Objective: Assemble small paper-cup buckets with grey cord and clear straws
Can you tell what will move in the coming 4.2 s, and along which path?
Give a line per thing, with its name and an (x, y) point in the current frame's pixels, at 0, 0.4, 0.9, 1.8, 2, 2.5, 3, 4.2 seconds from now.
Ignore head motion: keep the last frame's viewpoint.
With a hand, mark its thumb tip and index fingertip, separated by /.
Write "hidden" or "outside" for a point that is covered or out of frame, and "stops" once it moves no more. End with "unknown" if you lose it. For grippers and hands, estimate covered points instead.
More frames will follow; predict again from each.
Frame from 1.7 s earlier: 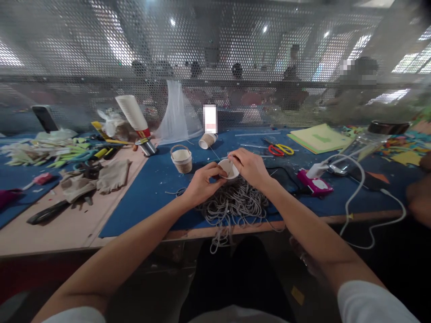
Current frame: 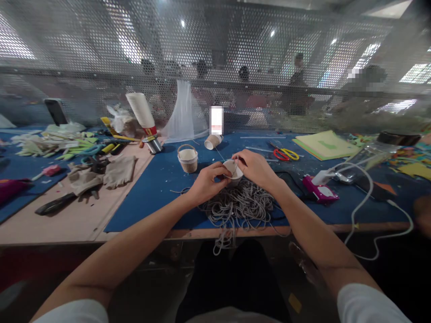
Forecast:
paper cup: (233, 170) (233, 172) (233, 172) (232, 171) (231, 169) (228, 163) (227, 163) (223, 160)
blue hot glue gun: hidden hidden hidden hidden (253, 162) (252, 159) (258, 149) (257, 152)
short grey cord piece: hidden hidden hidden (236, 164) (236, 157) (230, 151) (229, 150) (225, 146)
left hand: (229, 179)/(233, 179) (230, 180)/(234, 181) (229, 180)/(234, 180) (228, 179)/(233, 179) (227, 177)/(231, 177) (225, 172)/(227, 171) (224, 171)/(227, 170) (221, 168)/(223, 169)
right hand: (238, 160)/(233, 160) (238, 163)/(235, 162) (237, 162)/(233, 162) (244, 156)/(236, 156) (256, 149)/(251, 148) (255, 162)/(263, 165) (261, 155)/(266, 161) (251, 160)/(251, 157)

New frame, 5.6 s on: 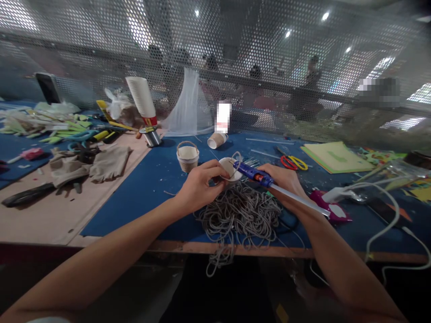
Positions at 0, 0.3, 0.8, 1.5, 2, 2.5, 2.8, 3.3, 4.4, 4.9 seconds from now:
right hand: (259, 178)/(255, 176) (260, 178)/(257, 177) (260, 178)/(259, 178) (261, 177)/(260, 179) (260, 178)/(262, 180) (261, 178)/(264, 181) stops

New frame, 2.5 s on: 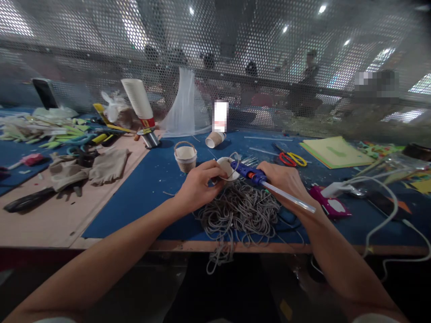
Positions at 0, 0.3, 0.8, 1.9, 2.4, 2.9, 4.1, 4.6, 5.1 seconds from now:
blue hot glue gun: (250, 174) (251, 174) (250, 174) (250, 173) (250, 173) (260, 167) (260, 157) (254, 162) (252, 161)
right hand: (258, 176)/(261, 178) (260, 175)/(261, 177) (260, 176)/(262, 177) (262, 175)/(263, 176) (261, 176)/(263, 178) (254, 176)/(258, 174) (262, 158)/(265, 171) (257, 161)/(266, 167) (238, 160)/(236, 150)

